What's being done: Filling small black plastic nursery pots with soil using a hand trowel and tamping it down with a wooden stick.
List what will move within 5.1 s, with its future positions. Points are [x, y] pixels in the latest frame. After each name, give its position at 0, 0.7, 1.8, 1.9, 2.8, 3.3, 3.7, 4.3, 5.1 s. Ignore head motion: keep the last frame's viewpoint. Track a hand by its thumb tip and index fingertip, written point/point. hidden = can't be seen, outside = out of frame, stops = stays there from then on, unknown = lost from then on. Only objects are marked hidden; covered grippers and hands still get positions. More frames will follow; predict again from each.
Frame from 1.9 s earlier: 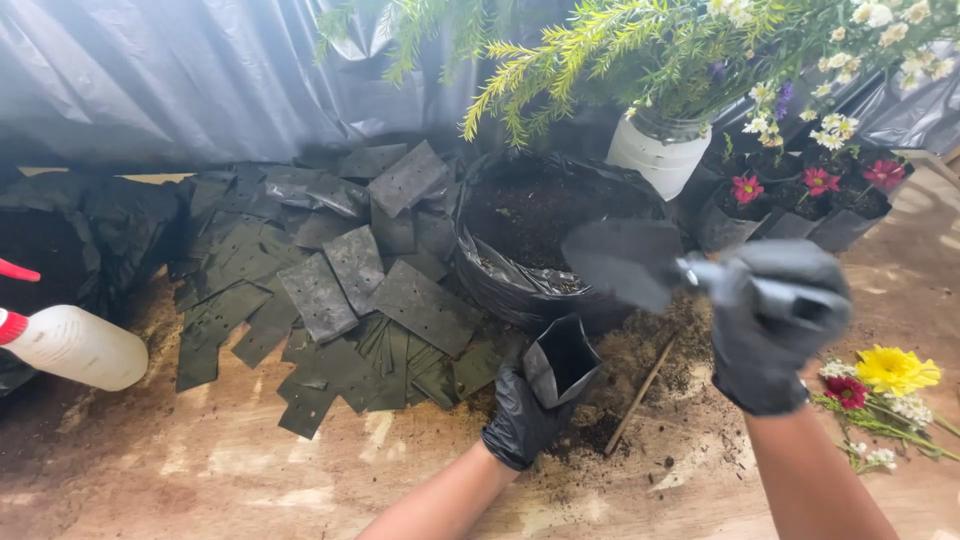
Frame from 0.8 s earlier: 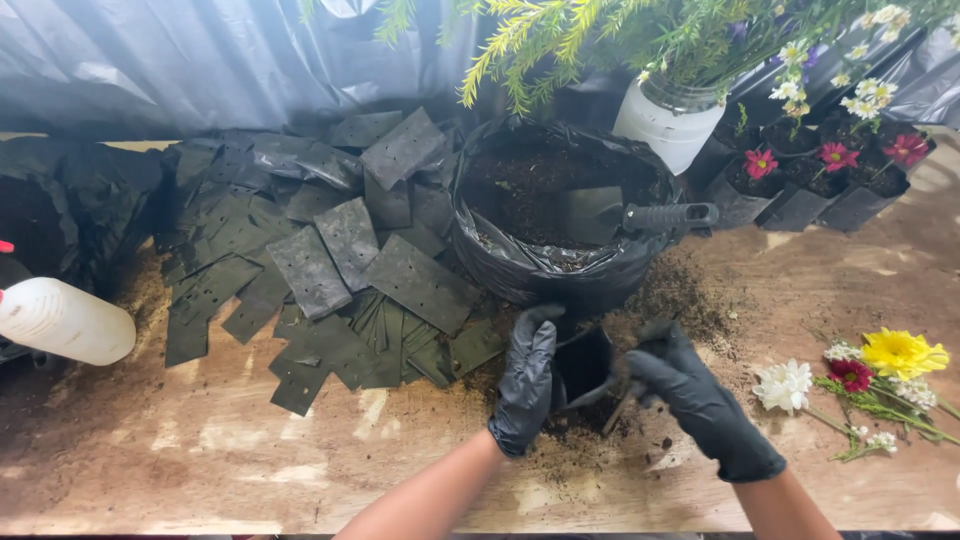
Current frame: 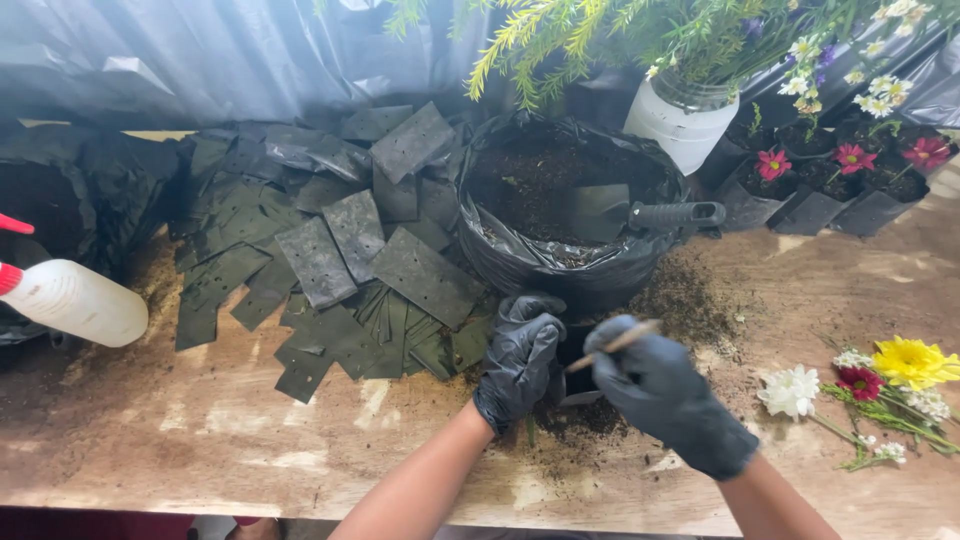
wooden stick: [612, 345] [634, 306] [609, 307] [633, 312] [612, 317] [621, 297] [639, 313] [604, 314] [605, 317]
small black plastic nursery pot: [578, 374] [584, 368] [573, 372] [576, 368] [562, 362] [575, 365] [575, 369] [567, 379] [566, 377]
left hand: [551, 327]/[565, 342] [560, 322]/[554, 348] [537, 314]/[535, 317] [549, 324]/[563, 331] [532, 313]/[541, 332] [563, 336]/[555, 301] [562, 347]/[554, 308] [547, 359]/[562, 344] [558, 364]/[563, 343]
right hand: [601, 360]/[591, 356] [610, 338]/[613, 346] [600, 355]/[598, 369] [614, 355]/[612, 371] [590, 359]/[590, 365] [607, 346]/[606, 355] [620, 351]/[617, 357] [598, 365]/[594, 369] [583, 359]/[580, 373]

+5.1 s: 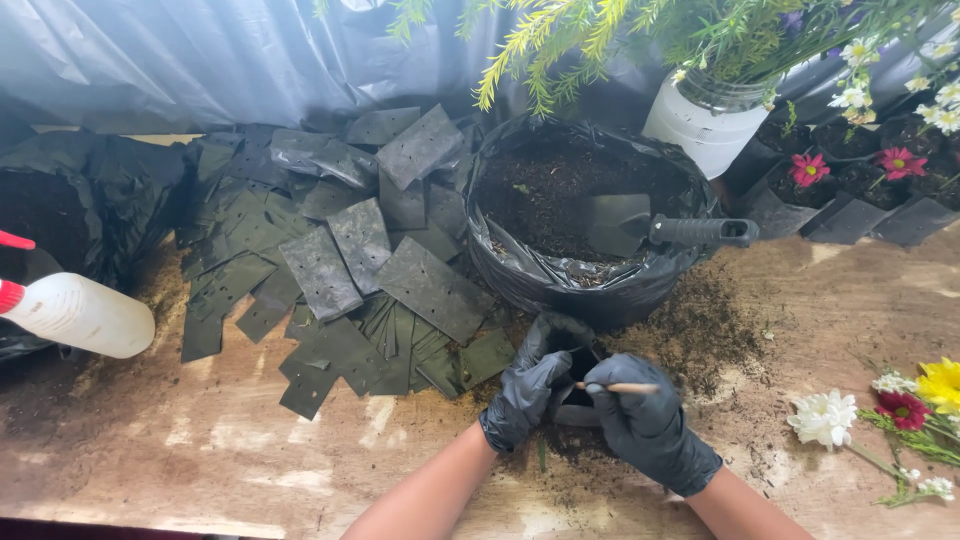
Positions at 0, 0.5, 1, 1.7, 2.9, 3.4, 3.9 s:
wooden stick: [617, 387] [634, 362] [628, 366] [628, 370] [647, 372] [644, 373] [637, 377]
left hand: [569, 377]/[575, 355] [569, 364]/[584, 347] [557, 340]/[568, 328] [562, 344]/[574, 344] [564, 346]/[558, 326] [554, 348]/[547, 321] [559, 344]/[560, 334]
right hand: [595, 383]/[591, 397] [619, 368]/[625, 387] [619, 366]/[618, 381] [615, 364]/[610, 376] [632, 364]/[633, 387] [620, 366]/[611, 374] [609, 375]/[609, 390]

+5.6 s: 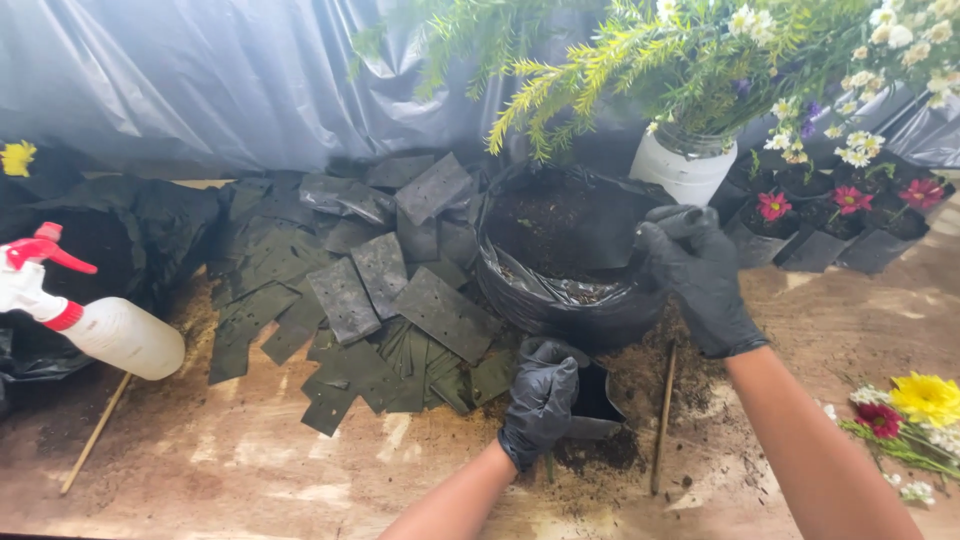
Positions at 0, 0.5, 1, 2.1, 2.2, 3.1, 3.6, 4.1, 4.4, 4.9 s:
black hand trowel: [636, 240] [623, 247] [653, 258] [697, 376] [723, 359] [651, 249] [689, 269] [706, 371] [710, 288] [645, 257]
left hand: [570, 360]/[572, 388] [569, 363]/[570, 404] [556, 361]/[557, 405] [547, 368]/[578, 378] [547, 370]/[576, 396] [555, 364]/[577, 397] [551, 361]/[561, 398] [549, 365]/[571, 385] [551, 359]/[557, 331] [601, 423]/[574, 322]
right hand: [662, 230]/[671, 234] [632, 240]/[633, 235] [678, 236]/[670, 246] [711, 367]/[707, 375] [751, 352]/[753, 367] [671, 232]/[661, 238] [728, 259]/[739, 260] [732, 358]/[727, 361] [743, 302]/[759, 299] [678, 402]/[659, 367]

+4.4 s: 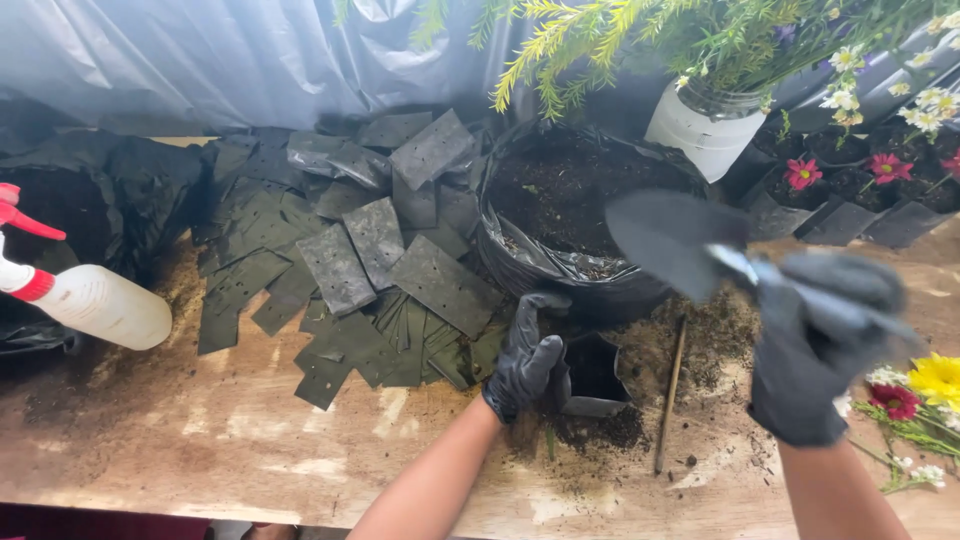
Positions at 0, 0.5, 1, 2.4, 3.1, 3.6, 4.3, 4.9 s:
black hand trowel: [735, 262] [663, 226] stops
wooden stick: [670, 395] [670, 395] [742, 374] [642, 344] [664, 334] [675, 340] [674, 348] [684, 349]
left hand: [556, 337]/[563, 304] [609, 405]/[583, 297] [577, 427]/[563, 353] [591, 417]/[589, 330] [591, 425]/[581, 330] [580, 385]/[583, 354] [545, 380]/[577, 351] [553, 381]/[585, 355]
right hand: [773, 279]/[794, 277] [685, 377]/[667, 341] [716, 371]/[705, 363] [624, 371]/[620, 358] [652, 353]/[647, 347] [646, 354]/[646, 344] [651, 364]/[649, 350] [654, 352]/[653, 343]

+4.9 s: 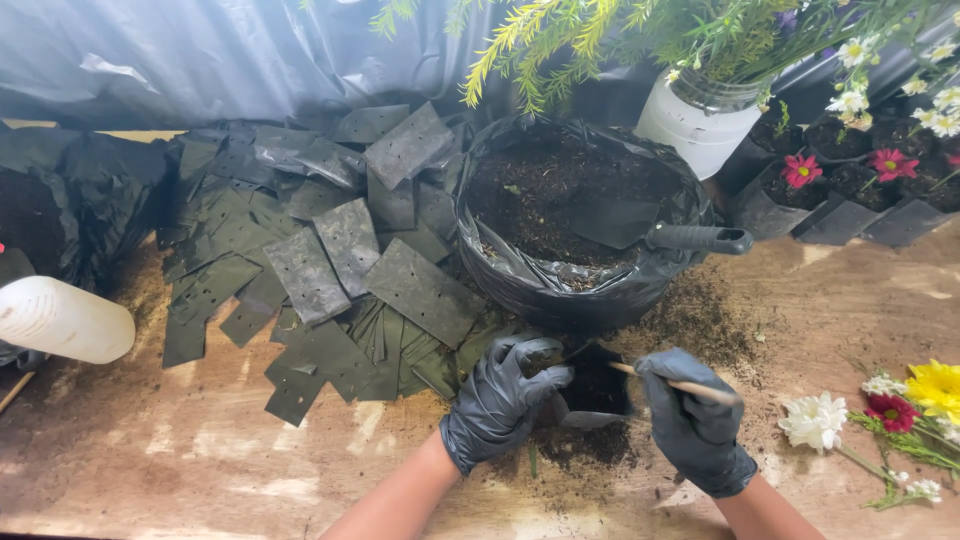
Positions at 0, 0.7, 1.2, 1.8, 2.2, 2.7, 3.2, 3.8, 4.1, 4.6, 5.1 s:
wooden stick: [672, 382] [626, 379] [633, 369] [672, 377] [644, 374] [638, 365] [639, 397] [651, 369] [659, 379] [646, 382] [655, 388]
left hand: [538, 394]/[571, 370] [549, 383]/[562, 358] [559, 372]/[540, 344] [581, 418]/[571, 331] [582, 447]/[576, 337] [576, 445]/[576, 352] [558, 410]/[565, 395] [538, 386]/[561, 373] [536, 380]/[559, 366] stops
right hand: [643, 367]/[643, 358] [606, 384]/[607, 367] [613, 375]/[613, 360] [640, 367]/[639, 362] [627, 377]/[625, 363] [616, 370]/[613, 359] [623, 395]/[617, 391] [634, 371]/[627, 359] [633, 373]/[630, 362] [620, 382]/[616, 371] [636, 383]/[631, 376]

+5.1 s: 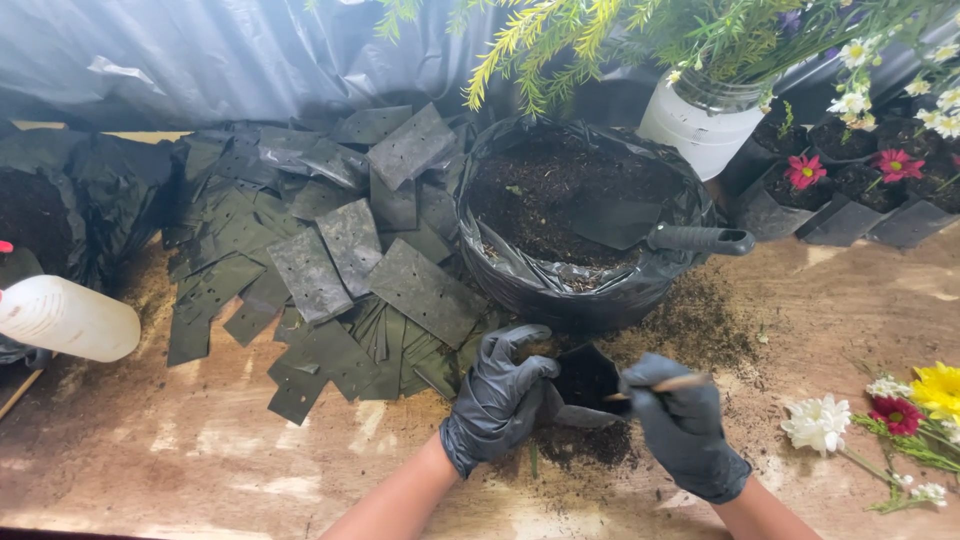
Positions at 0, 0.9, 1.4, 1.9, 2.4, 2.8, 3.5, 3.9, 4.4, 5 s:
black hand trowel: [655, 235] [655, 235] [655, 235] [655, 235] [655, 235] [639, 210] [660, 212] [667, 227] [743, 253] [729, 349]
wooden stick: [657, 388] [662, 390] [661, 387] [687, 378] [675, 437] stops
left hand: [534, 381]/[557, 370] [535, 385]/[560, 368] [538, 384]/[563, 367] [581, 453]/[562, 332] [583, 440]/[573, 338] stops
right hand: [638, 384]/[633, 377] [641, 386]/[631, 378] [645, 380]/[633, 375] [700, 386]/[657, 364] [685, 261]/[695, 244] [642, 225]/[633, 194] [690, 199]/[693, 194] [715, 202]/[694, 218] [815, 230]/[803, 238] [763, 330]/[765, 329]

